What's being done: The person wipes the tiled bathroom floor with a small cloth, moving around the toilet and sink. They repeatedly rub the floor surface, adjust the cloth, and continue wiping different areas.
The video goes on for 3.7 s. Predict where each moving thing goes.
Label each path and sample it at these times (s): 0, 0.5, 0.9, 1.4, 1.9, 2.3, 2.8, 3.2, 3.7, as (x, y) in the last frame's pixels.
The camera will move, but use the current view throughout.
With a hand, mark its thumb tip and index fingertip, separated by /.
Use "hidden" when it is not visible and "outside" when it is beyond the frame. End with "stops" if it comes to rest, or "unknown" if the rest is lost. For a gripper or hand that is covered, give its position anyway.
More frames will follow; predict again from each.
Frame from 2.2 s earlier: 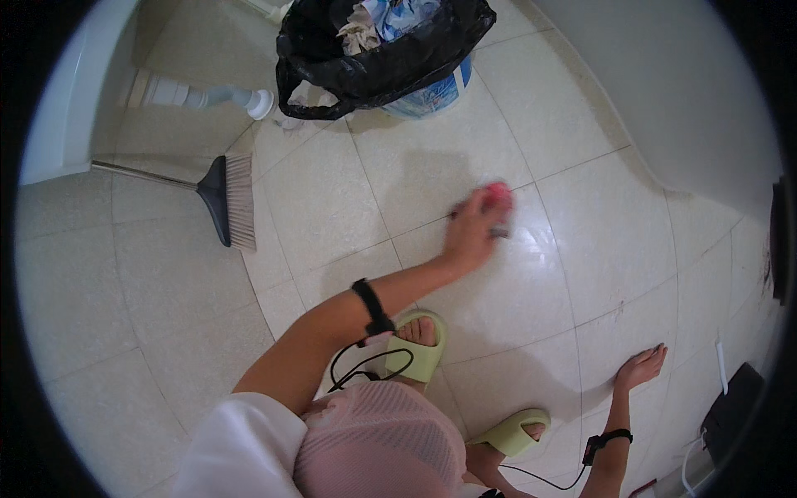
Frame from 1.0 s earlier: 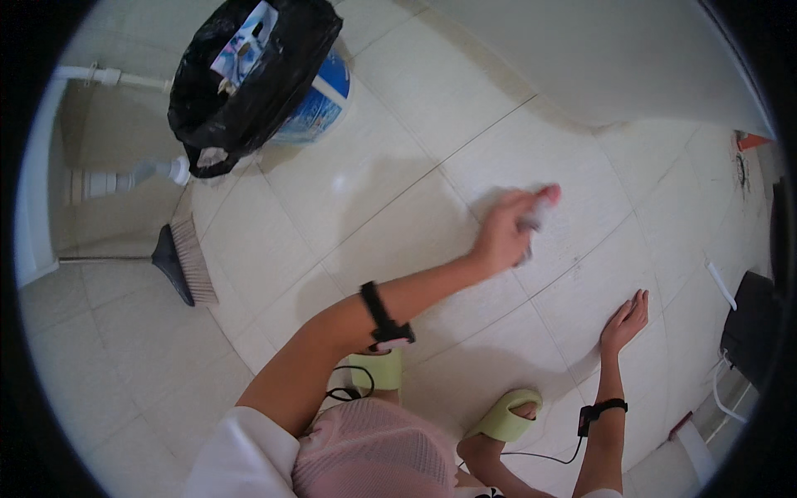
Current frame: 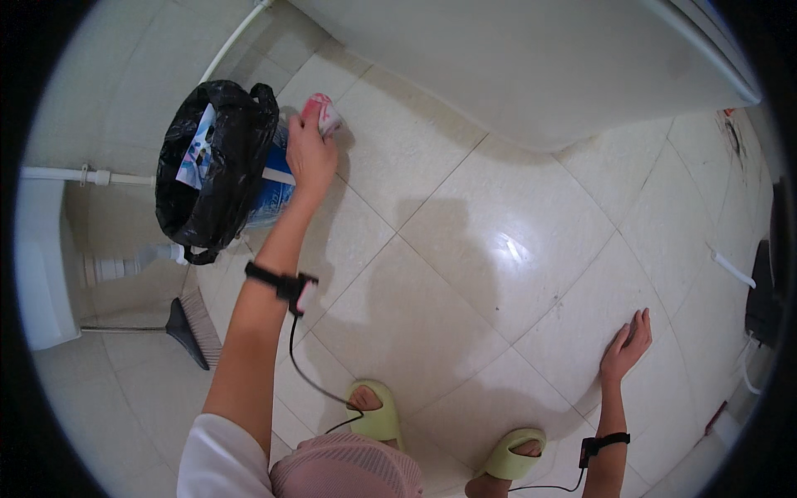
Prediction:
pink and gray cloth: (320, 116) (452, 147) (334, 79) (501, 195) (345, 80) (509, 165) (383, 119) (521, 206) (419, 142)
left hand: (334, 139)/(330, 115) (426, 155)/(429, 138) (357, 87)/(343, 70) (485, 202)/(486, 192) (373, 92)/(353, 74) (534, 204)/(537, 169) (391, 137)/(388, 116) (523, 226)/(530, 203) (445, 150)/(430, 143)

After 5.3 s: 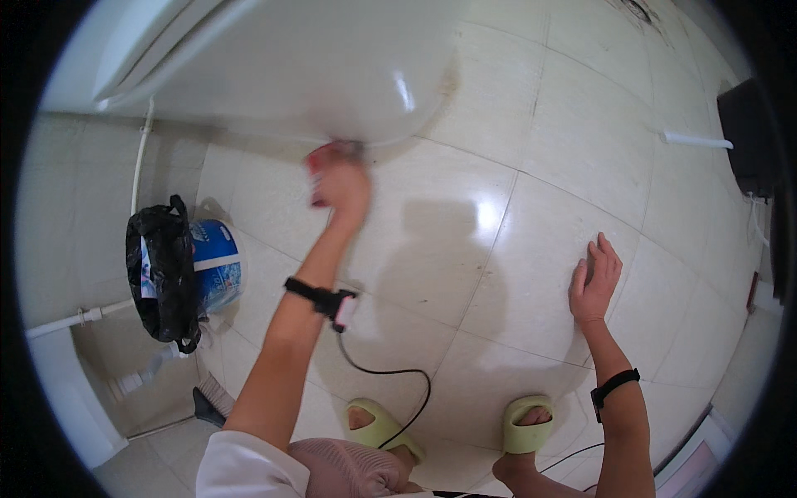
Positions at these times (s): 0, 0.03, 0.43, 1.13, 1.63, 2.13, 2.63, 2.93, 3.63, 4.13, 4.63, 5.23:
pink and gray cloth: (330, 163) (347, 162) (297, 161) (250, 154) (382, 187) (237, 160) (484, 175) (421, 220) (476, 256) (462, 276) (426, 328) (492, 202)
left hand: (353, 162)/(340, 155) (372, 163)/(360, 154) (295, 167)/(291, 154) (261, 159)/(254, 150) (363, 200)/(361, 175) (250, 165)/(242, 152) (482, 177)/(489, 165) (388, 200)/(405, 200) (432, 265)/(441, 224) (459, 315)/(461, 247) (344, 287)/(320, 237) (343, 298)/(308, 240)
right hand: (586, 264)/(591, 245) (586, 264)/(592, 245) (588, 262)/(593, 244) (590, 262)/(595, 244) (594, 262)/(598, 243) (595, 262)/(600, 245) (591, 260)/(596, 242) (581, 255)/(583, 236) (505, 254)/(495, 233) (468, 273)/(488, 235) (424, 334)/(435, 321) (501, 223)/(506, 211)

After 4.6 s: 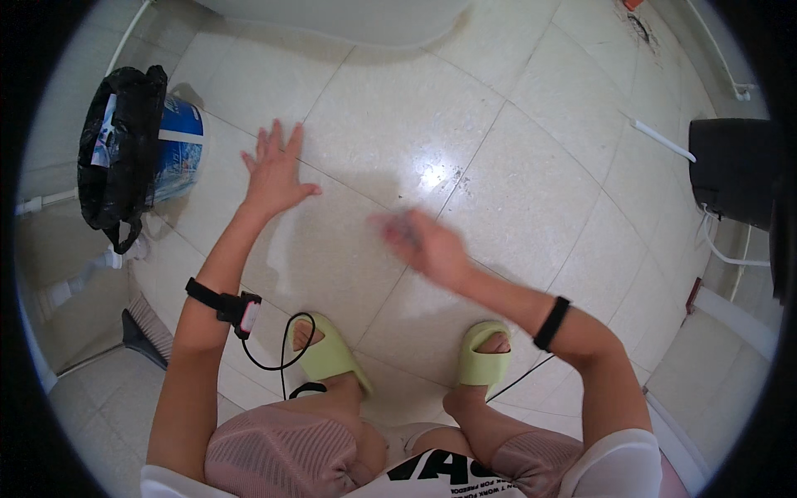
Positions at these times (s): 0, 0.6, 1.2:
pink and gray cloth: (397, 230) (481, 121) (460, 158)
right hand: (396, 236)/(407, 225) (486, 141)/(492, 132) (473, 179)/(470, 170)

